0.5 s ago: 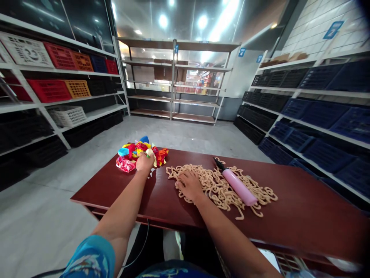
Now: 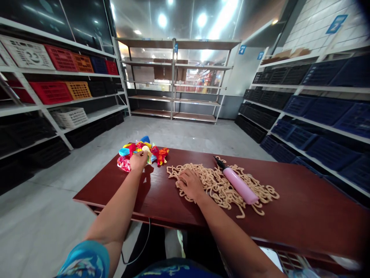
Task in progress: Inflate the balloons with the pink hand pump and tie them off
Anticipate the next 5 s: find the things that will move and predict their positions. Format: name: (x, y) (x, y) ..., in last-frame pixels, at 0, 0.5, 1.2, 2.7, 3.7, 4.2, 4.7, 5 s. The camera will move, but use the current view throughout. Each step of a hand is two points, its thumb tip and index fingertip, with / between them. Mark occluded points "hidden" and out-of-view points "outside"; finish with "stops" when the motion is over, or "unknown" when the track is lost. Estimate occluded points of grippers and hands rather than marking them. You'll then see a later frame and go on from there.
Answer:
pale yellow balloon: (146, 151) (154, 164) (162, 177) (166, 165) (159, 164) (165, 167) (163, 170) (161, 164)
green balloon: (151, 170) (151, 175) hidden (142, 173) stops
pink hand pump: (238, 183) (238, 183) (238, 183) (233, 178) (204, 189) (197, 189) (195, 188) (194, 184)
left hand: (147, 152)/(147, 155) (154, 160)/(152, 161) unknown
right hand: (180, 181)/(179, 179) (174, 179)/(174, 173) (170, 168)/(168, 172) (235, 188)/(242, 181) (216, 204)/(213, 186) (206, 204)/(206, 186) (204, 203)/(204, 185) (200, 198)/(206, 184)

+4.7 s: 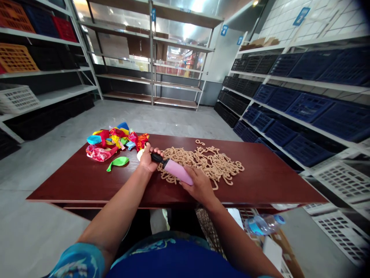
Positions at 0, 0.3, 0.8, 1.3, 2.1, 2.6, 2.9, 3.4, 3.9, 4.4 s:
pale yellow balloon: (140, 155) (137, 150) (138, 146) (137, 150) (115, 128) (117, 115) (113, 108) (131, 122) (111, 111) (130, 119)
pink hand pump: (175, 169) (174, 166) (177, 163) (174, 164) (174, 156) (175, 140) (182, 140) (178, 144) stops
left hand: (148, 142)/(151, 151) (146, 137)/(147, 148) (148, 133)/(148, 145) (147, 137)/(146, 147) (132, 123)/(133, 136) (136, 109)/(141, 122) (132, 103)/(138, 115) (150, 118)/(154, 130) (135, 106)/(140, 121) (154, 118)/(158, 120)
right hand: (183, 182)/(183, 166) (180, 178)/(185, 165) (185, 174)/(187, 165) (184, 175)/(185, 167) (185, 167)/(187, 159) (183, 150)/(185, 142) (190, 148)/(191, 142) (186, 151)/(186, 144) stops

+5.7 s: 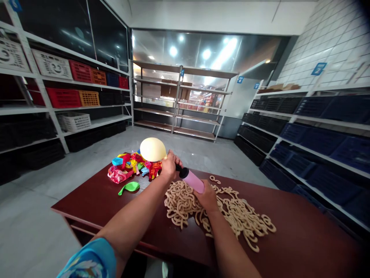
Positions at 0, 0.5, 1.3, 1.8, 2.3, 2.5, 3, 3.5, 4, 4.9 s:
pale yellow balloon: (153, 149) (137, 135) (131, 131) (149, 137) (145, 134) (152, 143) (129, 132) (140, 133) (147, 138) (149, 141)
left hand: (173, 149)/(173, 160) (161, 138)/(159, 149) (159, 134)/(157, 145) (171, 141)/(169, 153) (168, 140)/(166, 152) (174, 148)/(173, 158) (159, 137)/(156, 148) (167, 141)/(164, 152) (172, 147)/(169, 157) (175, 148)/(172, 159)

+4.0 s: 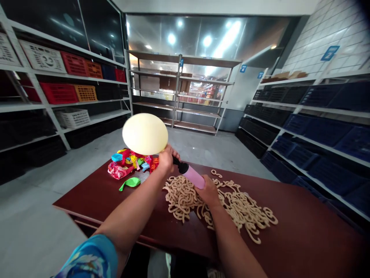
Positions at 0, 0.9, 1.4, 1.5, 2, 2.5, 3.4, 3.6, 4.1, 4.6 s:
pale yellow balloon: (145, 134) (147, 137) (114, 122) (128, 129) (119, 127) (143, 139) (142, 142) (127, 137) (138, 140) (103, 119)
left hand: (171, 142)/(169, 152) (174, 144)/(172, 155) (155, 130)/(153, 143) (163, 136)/(161, 149) (158, 135)/(155, 147) (169, 147)/(168, 158) (169, 149)/(168, 160) (161, 143)/(159, 154) (167, 147)/(165, 157) (153, 129)/(150, 142)

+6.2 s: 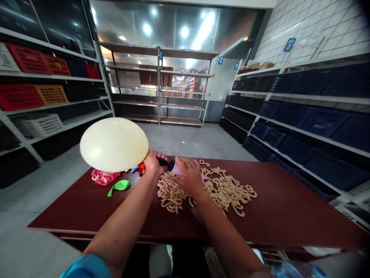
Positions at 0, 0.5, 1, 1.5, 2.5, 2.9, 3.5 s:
pale yellow balloon: (114, 144) (118, 150) (154, 143) (196, 154) (141, 142) (127, 141) (149, 142)
pink hand pump: (180, 168) (205, 180) (220, 189) stops
beige plastic hook: hidden hidden hidden hidden hidden (151, 184) (150, 168)
left hand: (155, 147)/(154, 156) (154, 152)/(154, 158) (169, 165)/(165, 171) (178, 178)/(174, 185) (136, 166)/(134, 169) (126, 163)/(127, 168) (150, 164)/(153, 167)
right hand: (174, 175)/(178, 158) (189, 177)/(188, 168) (182, 172)/(184, 164) unknown

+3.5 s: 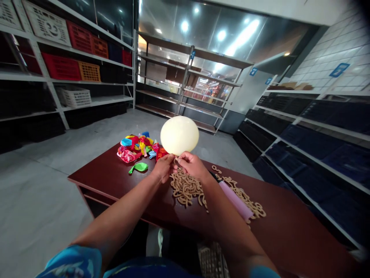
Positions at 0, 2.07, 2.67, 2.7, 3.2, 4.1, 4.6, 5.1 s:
pale yellow balloon: (179, 135) (201, 149) (189, 153) (189, 152) (185, 151) (185, 144) stops
beige plastic hook: (176, 158) (182, 163) (180, 165) (180, 165) (182, 167) (184, 168) (184, 169) (190, 169)
left hand: (174, 155)/(176, 158) (185, 164)/(182, 166) (179, 164)/(179, 171) (179, 163)/(180, 170) (181, 167)/(183, 172) (184, 167)/(187, 170) (184, 168)/(187, 171) (187, 169)/(187, 174)

